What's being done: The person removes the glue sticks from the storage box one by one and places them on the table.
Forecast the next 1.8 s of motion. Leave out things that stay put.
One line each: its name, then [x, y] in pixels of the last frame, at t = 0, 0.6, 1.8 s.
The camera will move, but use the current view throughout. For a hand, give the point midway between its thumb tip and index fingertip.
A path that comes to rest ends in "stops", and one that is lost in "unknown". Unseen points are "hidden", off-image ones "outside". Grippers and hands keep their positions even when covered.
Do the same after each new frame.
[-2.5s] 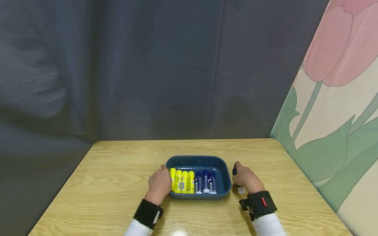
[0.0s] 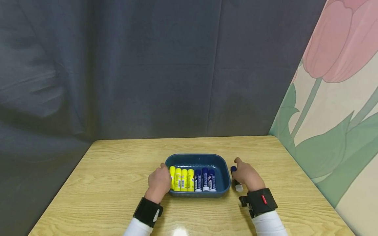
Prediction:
right hand: [239, 168] [236, 159] unknown

